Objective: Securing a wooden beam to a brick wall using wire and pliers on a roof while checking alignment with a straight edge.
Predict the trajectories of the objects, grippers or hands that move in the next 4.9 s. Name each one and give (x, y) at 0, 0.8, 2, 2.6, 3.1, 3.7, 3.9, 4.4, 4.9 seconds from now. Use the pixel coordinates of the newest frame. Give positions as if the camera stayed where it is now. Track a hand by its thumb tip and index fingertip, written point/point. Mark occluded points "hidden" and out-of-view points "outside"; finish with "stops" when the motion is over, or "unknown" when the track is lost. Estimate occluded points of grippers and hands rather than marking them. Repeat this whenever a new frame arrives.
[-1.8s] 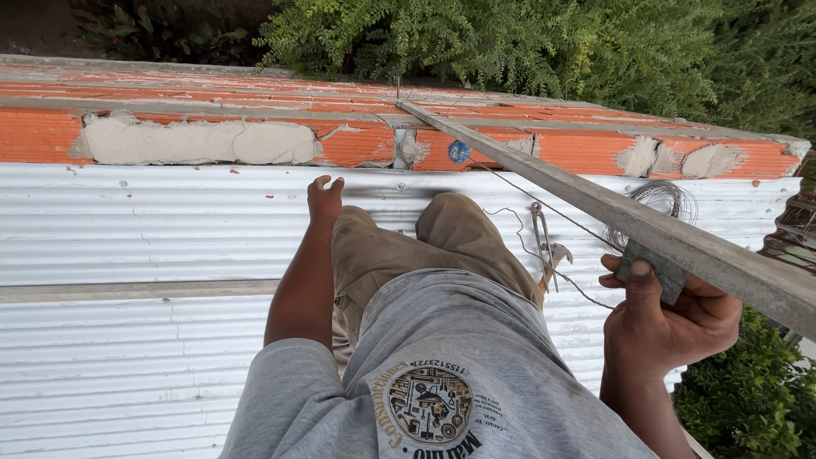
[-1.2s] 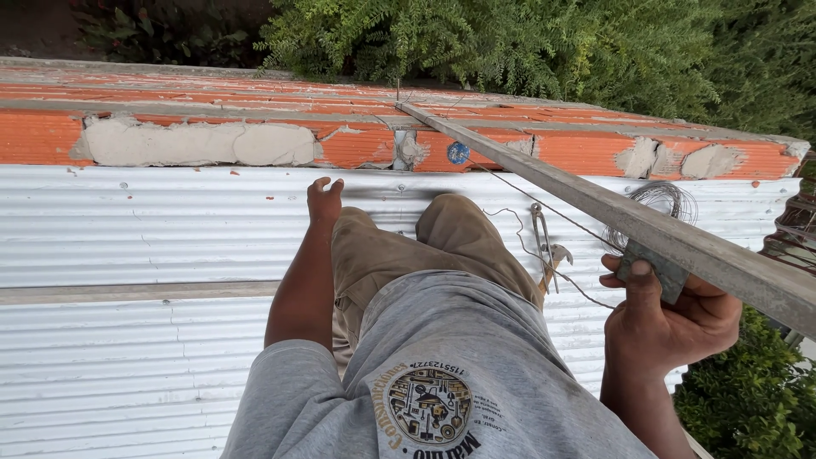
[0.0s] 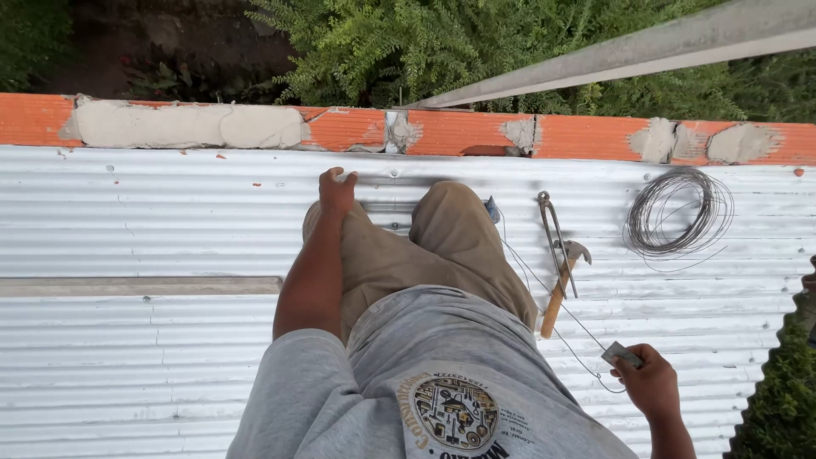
left hand: (354, 170)/(342, 169) (371, 190)/(353, 176) (465, 112)/(440, 94) (442, 117)/(433, 92) (442, 119)/(437, 89) (422, 113)/(420, 101) (416, 125)/(415, 103) (422, 113)/(419, 101) (418, 99)/(413, 102)
right hand: (618, 359)/(619, 359) (525, 283)/(523, 279) (460, 104)/(468, 97) (459, 108)/(467, 100) (460, 106)/(469, 97) (461, 103)/(470, 95) (461, 104)/(471, 96) (460, 105)/(470, 94) (467, 97)/(473, 100)

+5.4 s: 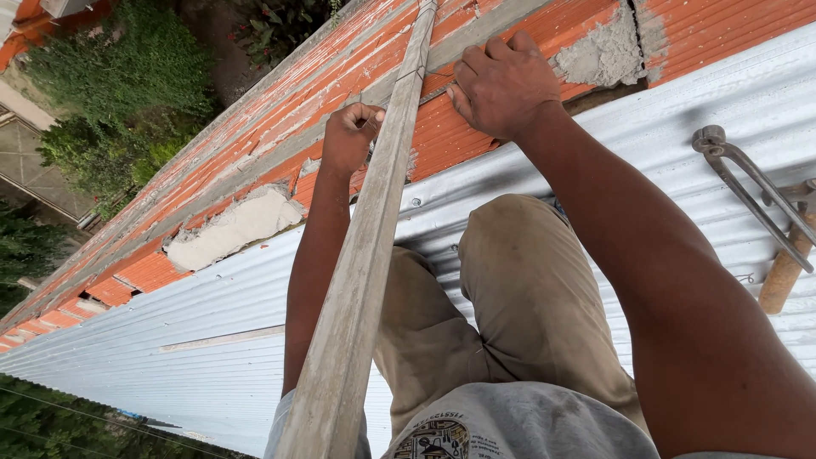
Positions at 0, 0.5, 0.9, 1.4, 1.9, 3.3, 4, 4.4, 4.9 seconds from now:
left hand: (382, 114)/(379, 125) (377, 117)/(379, 126) (367, 127)/(369, 142) (367, 121)/(365, 140) (364, 121)/(361, 144) (367, 117)/(365, 133) (361, 124)/(358, 141) (361, 126)/(357, 145) (373, 127)/(349, 144)
right hand: (450, 88)/(468, 72) (448, 91)/(456, 57) (448, 88)/(457, 78) (447, 90)/(456, 75) (446, 89)/(458, 75) (452, 83)/(465, 59) (459, 89)/(476, 79) stops

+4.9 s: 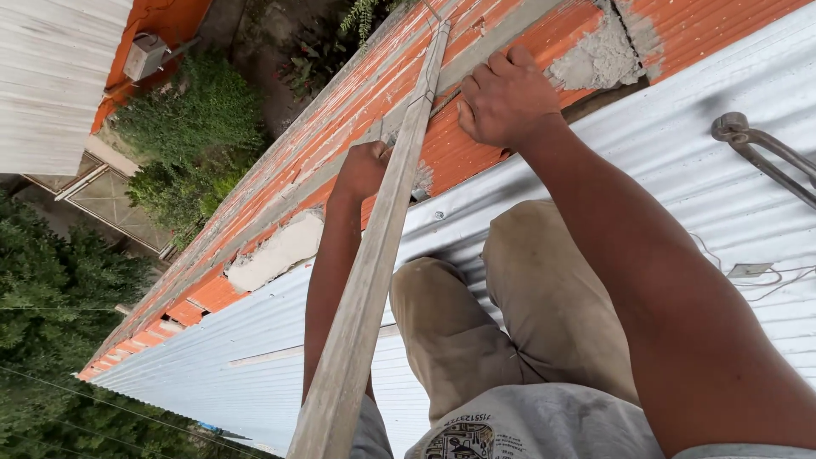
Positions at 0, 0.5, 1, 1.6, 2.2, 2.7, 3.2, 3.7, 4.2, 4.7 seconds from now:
left hand: (394, 147)/(374, 165) (399, 145)/(383, 169) (397, 148)/(391, 163) (396, 149)/(383, 167) (398, 151)/(385, 173) (400, 152)/(384, 174) (398, 152)/(379, 172) (389, 252)/(374, 250) (408, 359)/(388, 343) (439, 407)/(417, 384)
right hand: (461, 100)/(481, 93) (460, 102)/(481, 93) (460, 103)/(480, 95) (460, 98)/(480, 92) (459, 103)/(479, 99) (460, 104)/(478, 97) (459, 103)/(479, 96) (472, 107)/(478, 97) (736, 272)/(736, 268) (663, 274)/(690, 266)

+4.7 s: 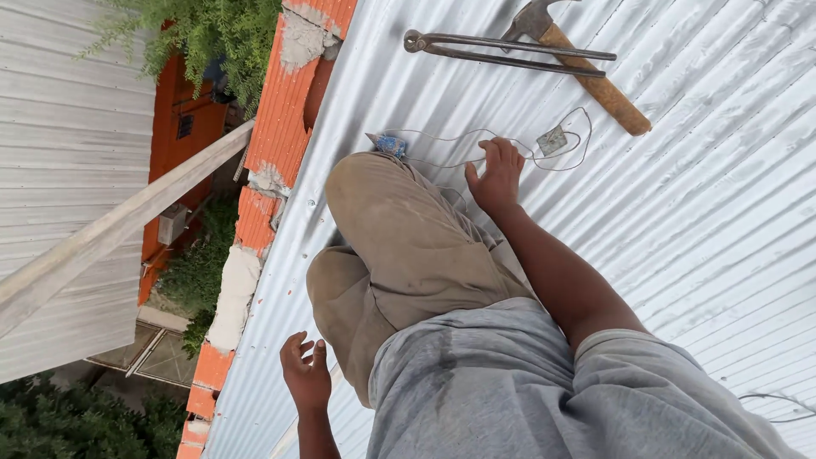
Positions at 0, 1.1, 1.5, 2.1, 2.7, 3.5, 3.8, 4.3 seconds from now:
blue plumb bob on a string: (390, 145) (262, 334) (143, 450) (209, 407) (158, 354) (271, 173) (265, 171) (271, 146)
square metal plumb line plate: (552, 140) (251, 360) outside outside outside outside outside outside
left hand: (318, 339)/(305, 330) (291, 355)/(290, 305) outside outside (154, 351)/(159, 306) (230, 203)/(243, 199) (224, 203)/(234, 196) (238, 169)/(246, 163)
right hand: (473, 164)/(482, 146) (186, 406)/(219, 346) outside (191, 430)/(96, 439) outside unknown

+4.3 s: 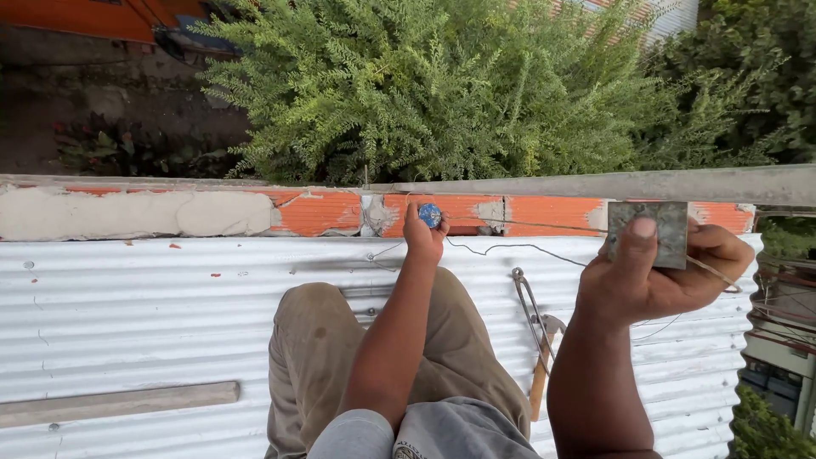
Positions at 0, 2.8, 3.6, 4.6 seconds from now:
blue plumb bob on a string: (430, 215) (432, 202) (431, 202) (415, 196)
square metal plumb line plate: (648, 235) (711, 269) (707, 263) (664, 245)
left hand: (417, 202)/(420, 205) (419, 187)/(415, 192) (418, 185)/(411, 192) (386, 191)/(390, 194)
right hand: (652, 224)/(687, 244) (739, 274)/(706, 288) (726, 272)/(696, 284) (683, 230)/(662, 225)

